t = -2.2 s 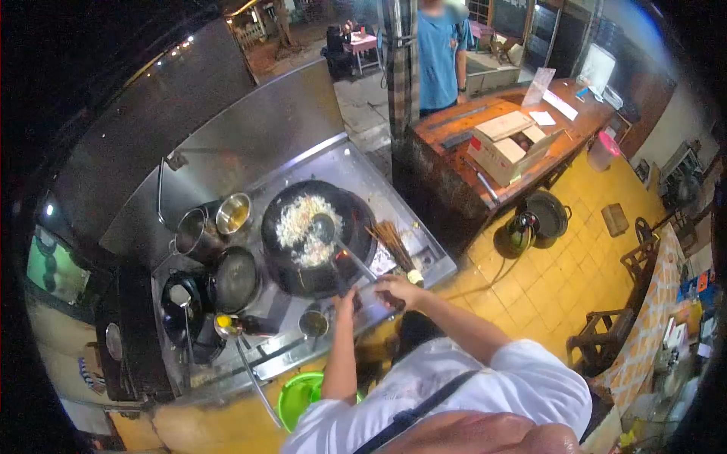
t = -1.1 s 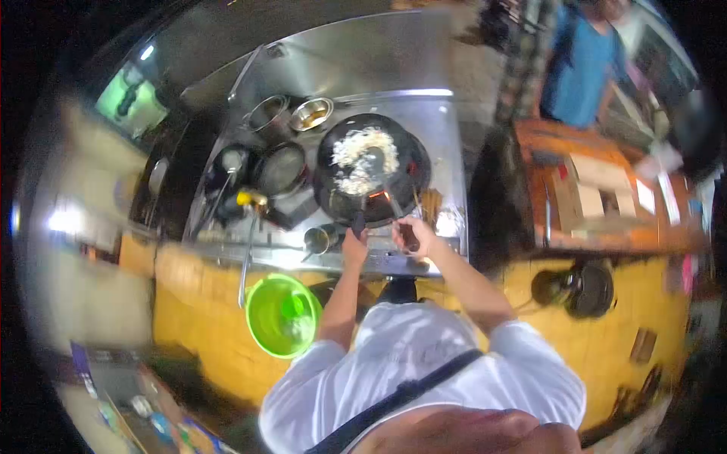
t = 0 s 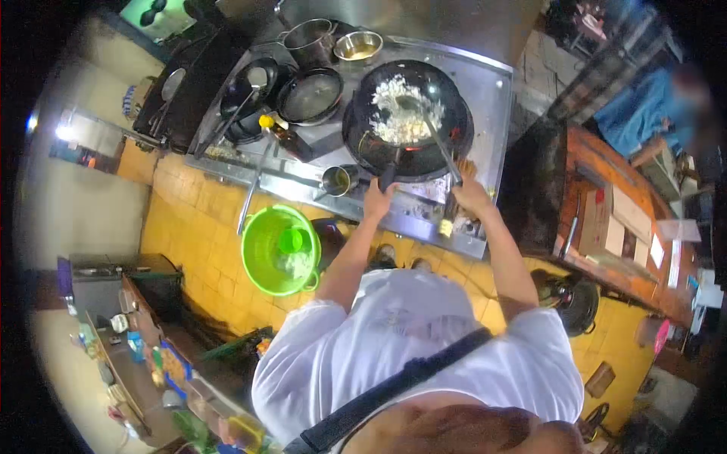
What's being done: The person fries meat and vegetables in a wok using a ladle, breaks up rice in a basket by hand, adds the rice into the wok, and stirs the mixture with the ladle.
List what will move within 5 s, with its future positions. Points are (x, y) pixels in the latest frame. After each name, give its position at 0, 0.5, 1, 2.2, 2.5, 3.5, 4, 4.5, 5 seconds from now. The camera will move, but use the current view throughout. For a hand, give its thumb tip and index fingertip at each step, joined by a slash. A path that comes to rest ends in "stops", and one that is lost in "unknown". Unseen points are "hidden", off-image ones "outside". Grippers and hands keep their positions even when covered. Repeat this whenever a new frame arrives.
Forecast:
long metal stirring ladle: (432, 131) (432, 113) (409, 116) (422, 133) (397, 99) (429, 158) (421, 122) (405, 128) (406, 130)
left hand: (394, 183)/(380, 176) (356, 259)/(355, 260) (347, 237)/(348, 244) (257, 298)/(250, 321) (176, 254)/(115, 241) (105, 298)/(76, 301) (58, 224)/(38, 189) (130, 294)/(94, 261) (139, 227)/(148, 220)
right hand: (457, 186)/(460, 171) (438, 158)/(446, 160) (414, 157)/(419, 166) (435, 180)/(441, 168) (415, 181)/(417, 163) (450, 216)/(456, 200) (464, 185)/(464, 171) (427, 186)/(432, 172) (421, 189)/(422, 191)

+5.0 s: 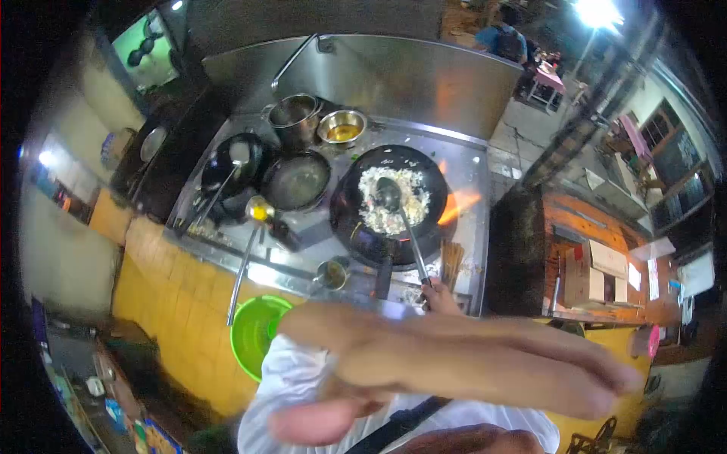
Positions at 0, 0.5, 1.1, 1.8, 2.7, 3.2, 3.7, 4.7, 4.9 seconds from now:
black wok with long handle: (394, 195) (394, 195) (397, 211) (393, 213) (396, 218) (395, 198) (396, 195) (386, 219) (386, 217)
long metal stirring ladle: (407, 227) (400, 229) (399, 227) (409, 251) (427, 246) (421, 228) (412, 246) (417, 249) (426, 238)
left hand: outside outside (363, 277)/(362, 273) (404, 274)/(402, 278) (399, 306)/(397, 313) (392, 277)/(390, 275) (392, 275)/(391, 277) (397, 287)/(397, 293) (403, 302)/(400, 305)
right hand: (425, 284)/(426, 286) (419, 288)/(419, 289) (425, 279)/(427, 268) (465, 297)/(459, 281) (467, 303)/(464, 279) (436, 280)/(440, 259) (435, 280)/(438, 264) (458, 306)/(458, 281) (473, 302)/(473, 278)

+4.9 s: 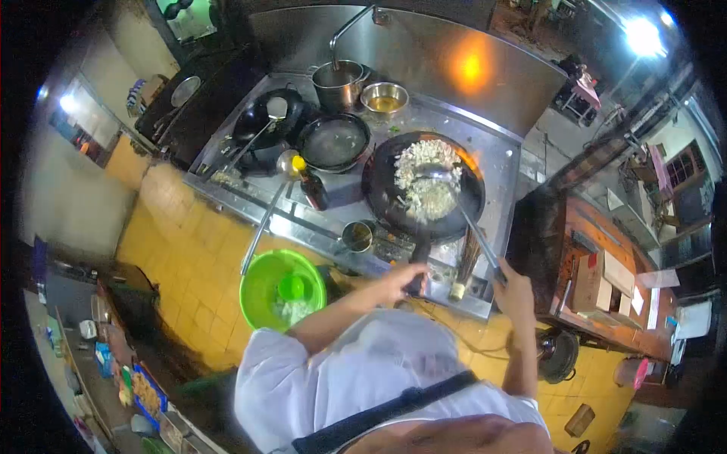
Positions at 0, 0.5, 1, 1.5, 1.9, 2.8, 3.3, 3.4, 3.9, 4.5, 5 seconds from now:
black wok with long handle: (427, 185) (426, 169) (421, 169) (424, 168) (423, 169) (423, 168) (421, 167) (424, 167) (424, 168) (427, 184) (426, 186)
long metal stirring ladle: (462, 211) (452, 180) (435, 153) (444, 162) (451, 175) (438, 155) (435, 158) (433, 156) (440, 187) (443, 215) (441, 221)
left hand: (431, 269)/(427, 272) (408, 250)/(403, 246) (407, 251)/(401, 249) (407, 251)/(403, 250) (406, 248)/(403, 249) (406, 247)/(402, 245) (406, 250)/(400, 247) (406, 252)/(400, 249) (416, 237)/(414, 244) (434, 265)/(433, 272) (438, 269)/(435, 275)
right hand: (497, 280)/(500, 257) (502, 199)/(491, 196) (470, 107)/(468, 120) (467, 113)/(462, 121) (472, 124)/(468, 133) (481, 115)/(476, 126) (467, 110)/(463, 121) (470, 109)/(467, 120) (446, 229)/(442, 225) (482, 272)/(481, 253) (483, 280)/(478, 260)

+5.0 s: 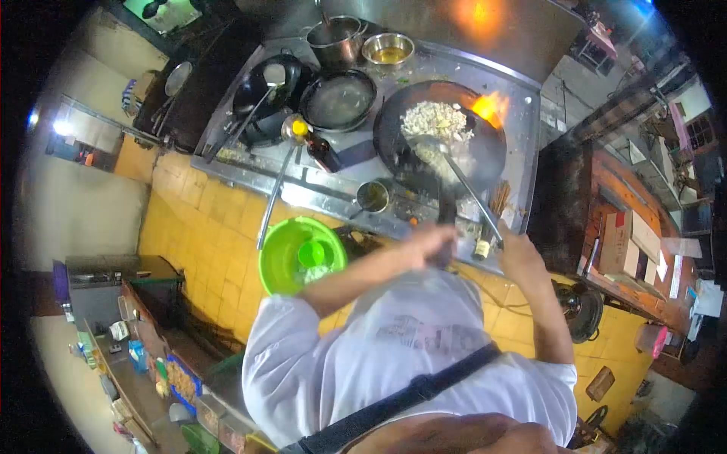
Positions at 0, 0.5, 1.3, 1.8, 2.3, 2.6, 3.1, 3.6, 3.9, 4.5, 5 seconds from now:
black wok with long handle: (441, 140) (436, 133) (441, 117) (440, 117) (435, 118) (438, 117) (431, 132) (434, 134) (435, 139) (434, 136) (438, 129)
long metal stirring ladle: (460, 177) (482, 163) (457, 157) (486, 142) (471, 124) (466, 131) (457, 158) (452, 169) (460, 168) (451, 179) (474, 141)
left hand: (459, 231)/(456, 238) (438, 205)/(436, 207) (437, 197)/(434, 199) (436, 198)/(433, 198) (437, 196)/(432, 196) (437, 196)/(432, 197) (458, 187)/(456, 195) (458, 224)/(456, 233) (450, 231)/(450, 239) (434, 197)/(433, 206) (433, 197)/(432, 198)
right hand: (508, 244)/(503, 221) (529, 239)/(532, 210) (474, 198)/(481, 187) (491, 191)/(501, 185) (477, 176)/(480, 182) (473, 173)/(479, 182) (506, 211)/(512, 211) (506, 239)/(502, 211) (497, 235)/(497, 214) (481, 235)/(481, 217) (478, 213)/(486, 207)

